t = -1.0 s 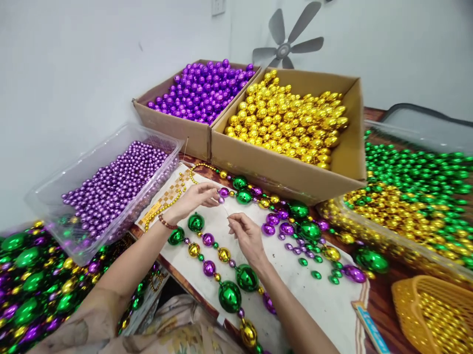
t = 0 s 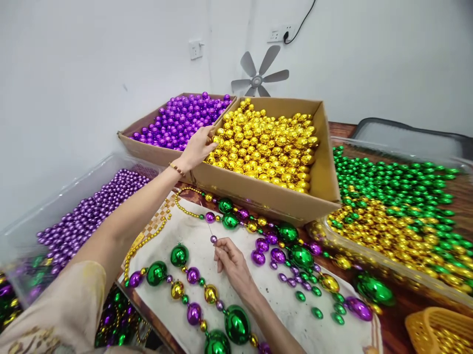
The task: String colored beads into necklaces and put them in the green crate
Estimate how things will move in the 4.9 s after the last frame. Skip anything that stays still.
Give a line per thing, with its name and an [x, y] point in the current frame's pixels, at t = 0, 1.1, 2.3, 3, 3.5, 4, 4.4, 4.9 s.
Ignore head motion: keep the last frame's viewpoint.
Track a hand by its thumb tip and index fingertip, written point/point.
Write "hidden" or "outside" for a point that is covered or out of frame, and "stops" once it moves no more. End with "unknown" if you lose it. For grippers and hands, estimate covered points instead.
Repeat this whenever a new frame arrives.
small light purple bead: [214, 239] [212, 237] [216, 235] hidden hidden hidden [221, 249] [217, 247]
large gold bead: hidden [189, 186] [213, 223] hidden hidden [220, 235] [214, 237] [209, 237]
small green bead: hidden hidden hidden hidden hidden [301, 269] [184, 207] [182, 205]
long thin beading needle: [210, 230] [204, 214] [210, 205] hidden hidden hidden [205, 225] [197, 222]
left hand: [217, 148]/[219, 134] [188, 186]/[190, 182] [213, 229]/[214, 213] [331, 258]/[328, 264] [353, 332]/[340, 326] [299, 264]/[301, 262] [183, 204]/[185, 203] [181, 197]/[185, 202]
right hand: [215, 245]/[214, 249] [214, 245]/[213, 246] [216, 240]/[218, 241] [224, 252]/[224, 262] unknown

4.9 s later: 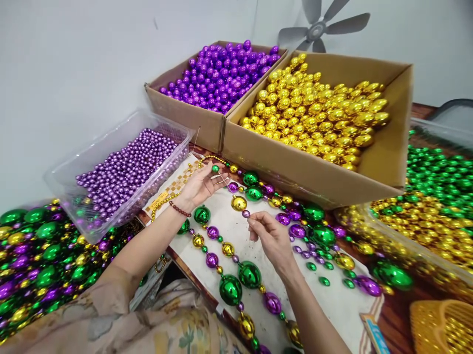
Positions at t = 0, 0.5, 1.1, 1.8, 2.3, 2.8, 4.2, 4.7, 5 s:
small light purple bead: [246, 213] [247, 215] [248, 216] [228, 201] hidden hidden hidden [222, 230] [222, 230]
large gold bead: [239, 204] [239, 203] [242, 204] [225, 190] hidden hidden [216, 203] [252, 225] [252, 225]
small green bead: [215, 169] [217, 168] [219, 170] [225, 179] hidden hidden hidden [253, 224] [253, 224]
long thin beading needle: [228, 188] [229, 189] [231, 190] [224, 174] [266, 180] [275, 184] hidden hidden hidden
left hand: [215, 161]/[219, 166] [216, 162]/[217, 169] [219, 166]/[222, 166] [227, 171]/[231, 175] [249, 190]/[244, 191] [231, 199]/[231, 200] [214, 196]/[212, 201] [200, 166]/[200, 167] [206, 169]/[203, 175]
right hand: [248, 217]/[249, 223] [249, 219]/[249, 226] [250, 221]/[250, 225] [227, 203]/[228, 208] [262, 178]/[262, 183] [258, 181]/[256, 188] [220, 201]/[221, 206] [262, 206]/[257, 209] [284, 220]/[278, 217]

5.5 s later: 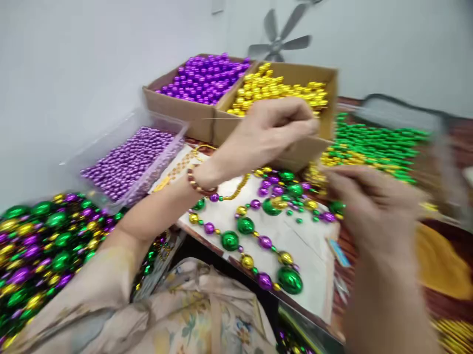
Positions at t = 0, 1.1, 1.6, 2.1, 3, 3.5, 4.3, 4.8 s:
green, purple and gold bead necklace: [245, 231] [255, 242] [249, 234] [251, 237] [253, 237] [251, 236] stops
pink thread snips: [341, 288] [341, 288] [341, 288] [341, 288] [350, 297] [313, 254] [265, 197] [267, 193]
left hand: [304, 127]/[304, 142] [273, 197]/[270, 197] [245, 192]/[239, 196] [245, 201]/[238, 204] [249, 192]/[244, 194] stops
right hand: [320, 181]/[314, 181] [276, 171]/[274, 176] [241, 176]/[244, 185] [292, 199]/[289, 201] [355, 315]/[351, 307] unknown

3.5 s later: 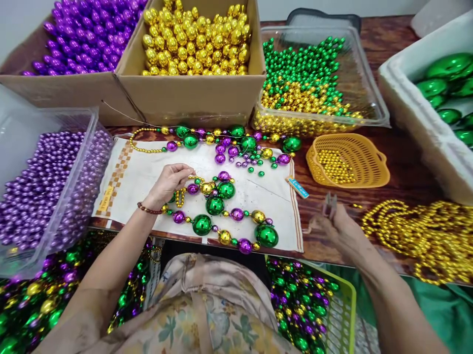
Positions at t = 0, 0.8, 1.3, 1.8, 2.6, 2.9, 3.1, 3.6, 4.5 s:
green, purple and gold bead necklace: [219, 213] [218, 210] [217, 210] [214, 210] [201, 206] [202, 210] [209, 210] stops
pink thread snips: [275, 200] [219, 169] [220, 164] hidden hidden hidden hidden [316, 216] [316, 216]
left hand: [198, 171]/[195, 176] [197, 168]/[196, 173] [198, 172]/[196, 177] [192, 169]/[191, 173] [191, 171]/[186, 177] [188, 176]/[186, 180] [187, 174]/[188, 179] [190, 173]/[187, 179] [187, 163]/[189, 165]

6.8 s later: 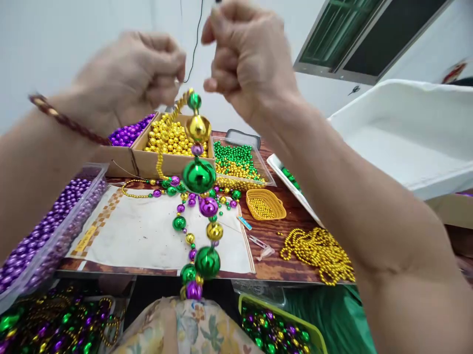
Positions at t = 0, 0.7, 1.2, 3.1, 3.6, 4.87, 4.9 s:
small light purple bead: [197, 149] [181, 155] [162, 123] [184, 28] hidden hidden hidden
large gold bead: [198, 128] [188, 141] [167, 87] outside [209, 124] [197, 207] [196, 209]
small green bead: [194, 101] [194, 123] [163, 33] hidden hidden [206, 203] [206, 206]
green, purple and gold bead necklace: [192, 206] [162, 210] [131, 185] [171, 160] [208, 211] [204, 226] [204, 226]
left hand: [119, 31]/[185, 54] [166, 20]/[168, 28] [206, 62]/[216, 93] outside [232, 103]/[230, 103] [213, 198]/[206, 197] [213, 200]/[206, 199]
right hand: outside/[218, 19] [162, 85]/[185, 100] unknown

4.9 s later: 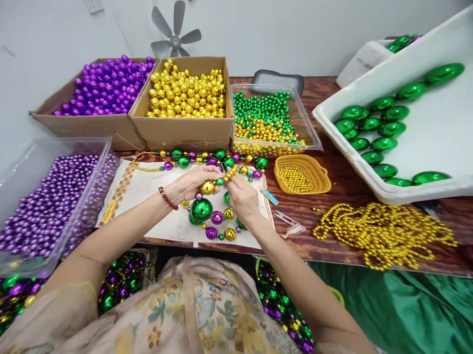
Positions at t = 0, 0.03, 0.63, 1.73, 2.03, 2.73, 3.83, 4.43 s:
large gold bead: [208, 187] [208, 189] hidden [197, 202] [196, 209] [196, 205] stops
small green bead: [220, 182] [220, 184] hidden hidden [203, 201] [202, 197] stops
left hand: [229, 176]/[219, 176] [229, 179]/[219, 178] [210, 187]/[208, 191] [206, 188]/[203, 191] [211, 189]/[205, 187] [207, 188]/[202, 188] [202, 180]/[197, 183] [203, 181]/[199, 184]
right hand: [229, 185]/[217, 184] [229, 184]/[216, 183] [222, 187]/[216, 187] [217, 182]/[220, 191] [217, 178]/[219, 182] [211, 194]/[210, 199] [212, 182]/[210, 185] [202, 183]/[202, 187]

